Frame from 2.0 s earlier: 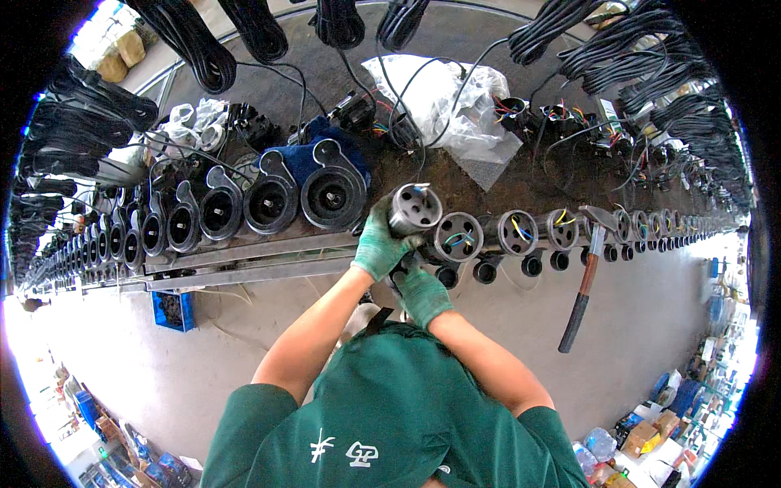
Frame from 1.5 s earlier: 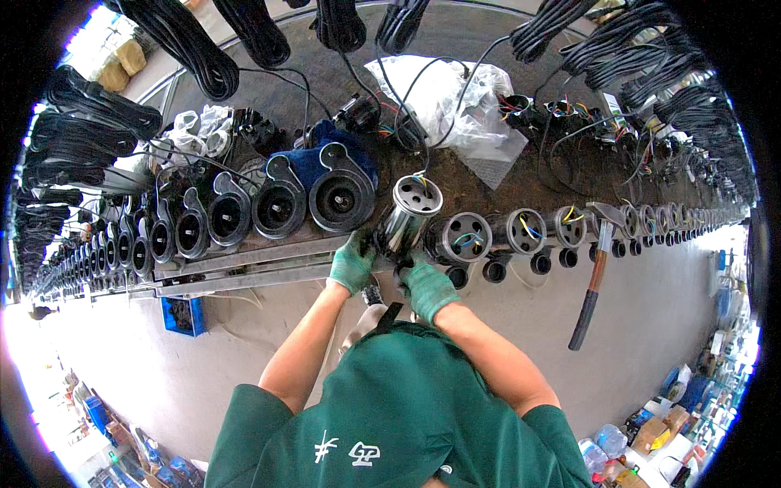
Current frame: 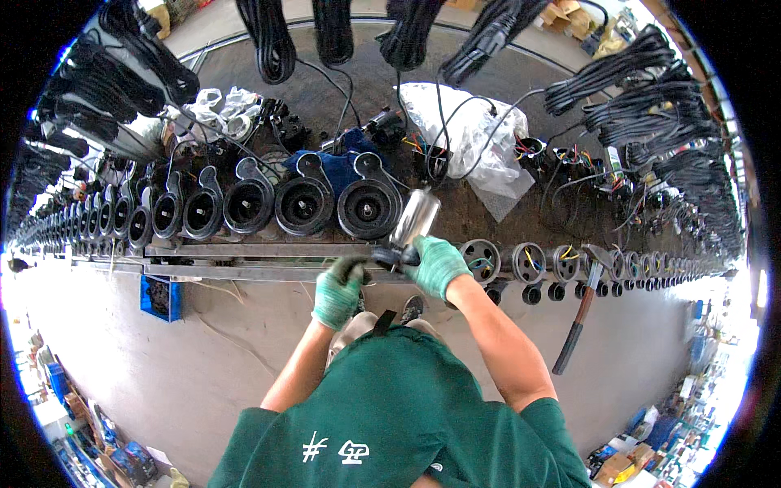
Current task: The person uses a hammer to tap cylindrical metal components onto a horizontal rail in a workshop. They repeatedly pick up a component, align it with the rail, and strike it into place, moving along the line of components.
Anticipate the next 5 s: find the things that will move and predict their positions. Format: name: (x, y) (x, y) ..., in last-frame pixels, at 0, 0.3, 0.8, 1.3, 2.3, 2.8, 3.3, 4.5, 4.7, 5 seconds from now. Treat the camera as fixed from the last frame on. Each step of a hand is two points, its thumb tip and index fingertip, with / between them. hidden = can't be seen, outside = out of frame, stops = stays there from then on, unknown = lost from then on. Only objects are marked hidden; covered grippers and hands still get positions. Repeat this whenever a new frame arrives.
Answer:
hammer: (586, 303) (586, 303) (586, 303) (586, 303) (583, 298) (547, 314) (508, 292) (532, 298) (504, 291) (501, 294)
steel pump with black base: (404, 237) (387, 280) (426, 222) (427, 204) stops
left hand: (361, 271)/(362, 255) (383, 289)/(388, 273) (432, 238)/(414, 219) (434, 217)/(418, 199) (485, 273)/(479, 253) (464, 289)/(470, 279) (464, 299)/(470, 289) stops
right hand: (407, 267)/(417, 253) (410, 258)/(418, 246) (434, 199)/(441, 171) (445, 207)/(441, 172) (566, 300)/(579, 292) (529, 321)/(531, 316) (501, 305)/(511, 296) (520, 302)/(532, 295) (496, 303)/(510, 294) (496, 306)/(509, 300)

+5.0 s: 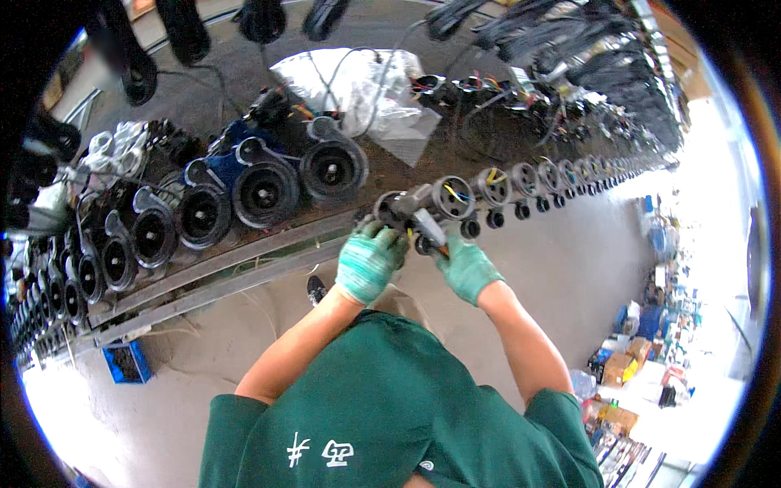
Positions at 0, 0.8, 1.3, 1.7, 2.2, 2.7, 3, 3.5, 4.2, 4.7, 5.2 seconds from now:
hammer: (436, 238) (558, 199) (564, 211) (564, 211) (564, 211) (564, 211) (564, 211) (564, 211) (556, 200) (513, 222) (517, 216)
steel pump with black base: (392, 215) (392, 215) (371, 222) (371, 175) (375, 178) (376, 139) (383, 142) (395, 148) stops
left hand: (398, 254)/(403, 244) (384, 247)/(388, 228) (389, 239)/(351, 212) (379, 186)/(349, 175) (366, 184)/(361, 185) (391, 171)/(385, 167) (392, 174)/(390, 165) (379, 199)/(374, 191) (440, 188)/(441, 179) (435, 171)/(437, 170) (433, 172)/(434, 167)
right hand: (435, 252)/(448, 242) (551, 210)/(558, 206) (498, 238)/(487, 221) (385, 233)/(378, 226) (390, 204)/(377, 189) (370, 126)/(363, 105) (395, 139)/(370, 116) (442, 140)/(434, 116) (549, 213)/(557, 201) (511, 236)/(516, 229) (509, 230)/(514, 220)

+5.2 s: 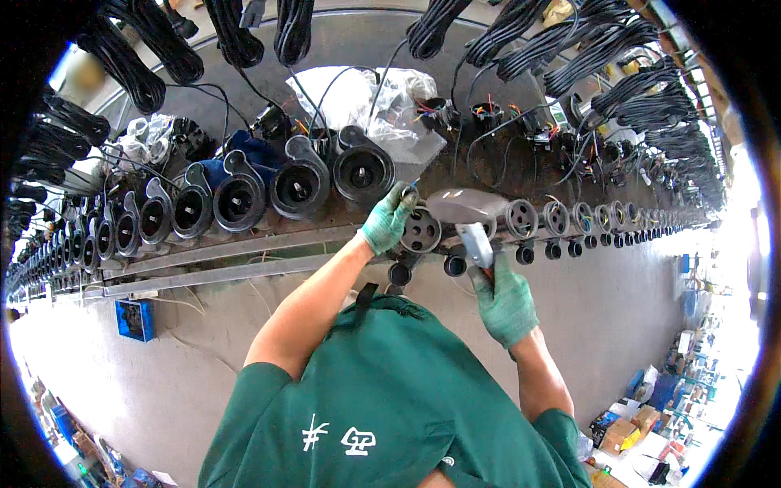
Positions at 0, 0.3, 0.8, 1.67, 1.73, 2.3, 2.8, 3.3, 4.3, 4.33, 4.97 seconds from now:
hammer: (484, 259) (455, 255) (455, 248) (471, 264) (487, 264) (586, 243) stops
steel pump with black base: (417, 233) (417, 233) (417, 233) (417, 233) (417, 233) (390, 239) (411, 200) (401, 191) (422, 171) stops
left hand: (412, 200)/(416, 196) (413, 200)/(417, 196) (412, 196)/(418, 192) (408, 202)/(410, 201) (404, 203)/(405, 199) (405, 264)/(372, 228) (416, 218)/(387, 190) (392, 210)/(400, 204) (419, 188)/(414, 186) (417, 187)/(413, 186) (400, 196)/(395, 202)
right hand: (472, 273)/(483, 264) (455, 274)/(470, 267) (454, 271)/(472, 261) (460, 279)/(473, 272) (478, 276)/(490, 268) (574, 253)/(582, 247) (437, 271)/(427, 259) (404, 224)/(398, 213) (430, 164)/(416, 123) (430, 163)/(415, 122) (496, 158)/(500, 128)

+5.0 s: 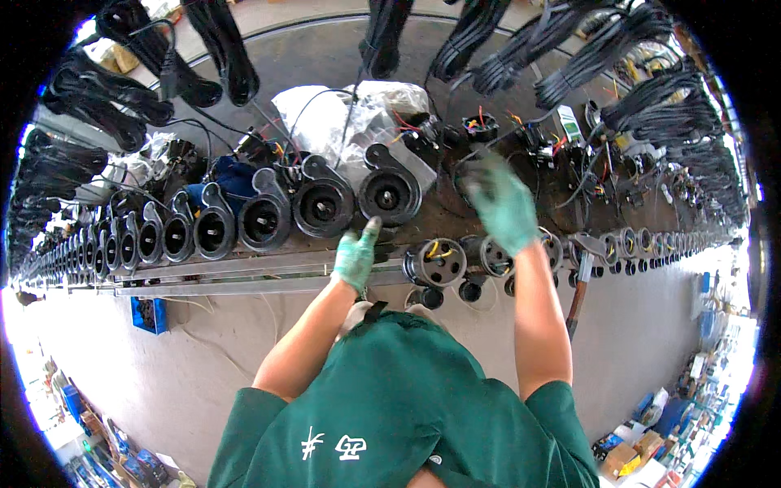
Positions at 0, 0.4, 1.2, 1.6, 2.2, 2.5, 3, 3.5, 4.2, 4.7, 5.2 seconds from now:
hammer: (580, 287) (581, 295) (499, 300) (485, 287) (488, 290) (469, 289) (465, 292) (572, 291) (585, 297) stops
steel pump with black base: (437, 264) (437, 264) (437, 264) (437, 264) (437, 264) (437, 264) (437, 264) (437, 264) (444, 256) (439, 214) (437, 232)
left hand: (375, 223)/(374, 225) (433, 268)/(432, 224) (436, 242)/(443, 230) (435, 240)/(442, 230) (431, 244)/(437, 234) (432, 241)/(438, 232) (432, 242)/(434, 232) (422, 239)/(425, 228) (442, 273)/(419, 229) (448, 227)/(422, 202) (424, 227)/(429, 233)
right hand: (476, 187)/(484, 151) (581, 284)/(604, 273) (492, 310)/(502, 295) (482, 303)/(495, 293) (482, 306)/(495, 292) (471, 301)/(485, 292) (466, 306)/(480, 297) (561, 296)/(570, 294) (467, 310)/(459, 294) (427, 282)/(424, 268) (441, 257)/(432, 227)

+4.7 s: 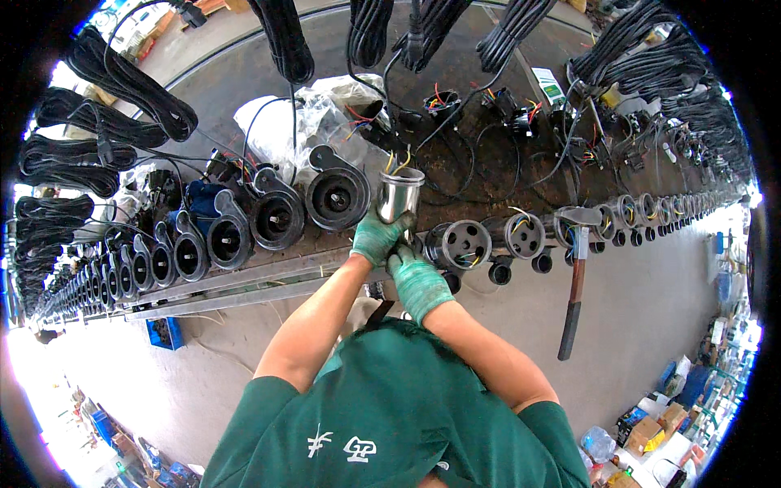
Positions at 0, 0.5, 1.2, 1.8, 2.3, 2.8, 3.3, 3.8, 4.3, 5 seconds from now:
hammer: (577, 277) (577, 277) (577, 277) (577, 277) (576, 272) (518, 263) (517, 264) (501, 260) (497, 258) (629, 244)
steel pump with black base: (397, 207) (389, 228) (402, 189) (402, 182) stops
left hand: (414, 218)/(387, 195) (386, 222)/(397, 226) (414, 203)/(409, 189) (399, 204)/(404, 215) (467, 273)/(449, 212) (479, 266)/(458, 212) (475, 263)/(458, 212) (477, 266)/(459, 216) (478, 269)/(458, 216) (465, 265)/(446, 213)
right hand: (400, 277)/(395, 263) (398, 253)/(384, 224) (412, 170)/(404, 142) (581, 255)/(599, 237) (564, 278)/(565, 265) (511, 286)/(519, 270) (510, 280)/(520, 264) (504, 280)/(516, 269) (502, 280)/(513, 262) (619, 252)/(627, 249)

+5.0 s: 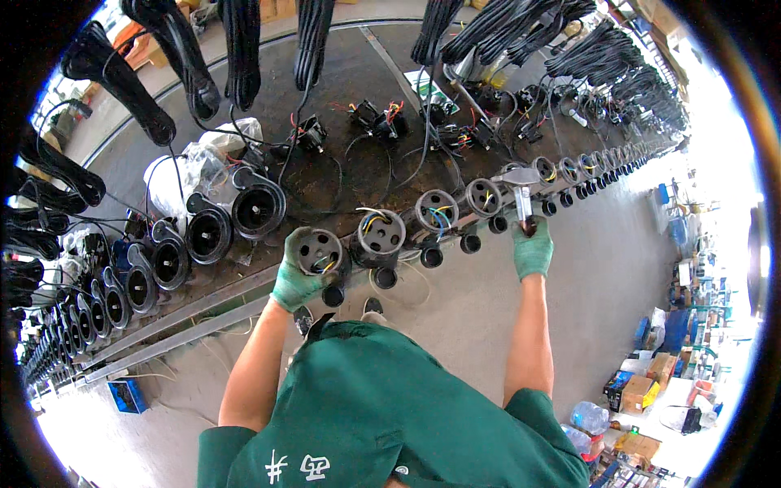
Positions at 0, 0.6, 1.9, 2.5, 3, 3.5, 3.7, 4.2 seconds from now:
hammer: (525, 213) (526, 222) (526, 222) (526, 222) (526, 222) (531, 224) (527, 215) (467, 253)
steel pump with black base: (320, 255) (318, 262) (310, 264) (312, 208) (318, 187) stops
left hand: (336, 276)/(311, 231) (339, 286)/(294, 240) (301, 253)/(322, 257) (331, 224)/(317, 209) (331, 197)/(331, 194) (358, 240)/(343, 208) (378, 243)/(373, 196) (388, 261)/(380, 208)
right hand: (515, 225)/(526, 219) (434, 272)/(422, 261) (319, 251)/(305, 218) (324, 199)/(318, 175) (390, 207)/(394, 176) (524, 234)/(541, 215) (520, 228)/(533, 210) (463, 270)/(469, 266)

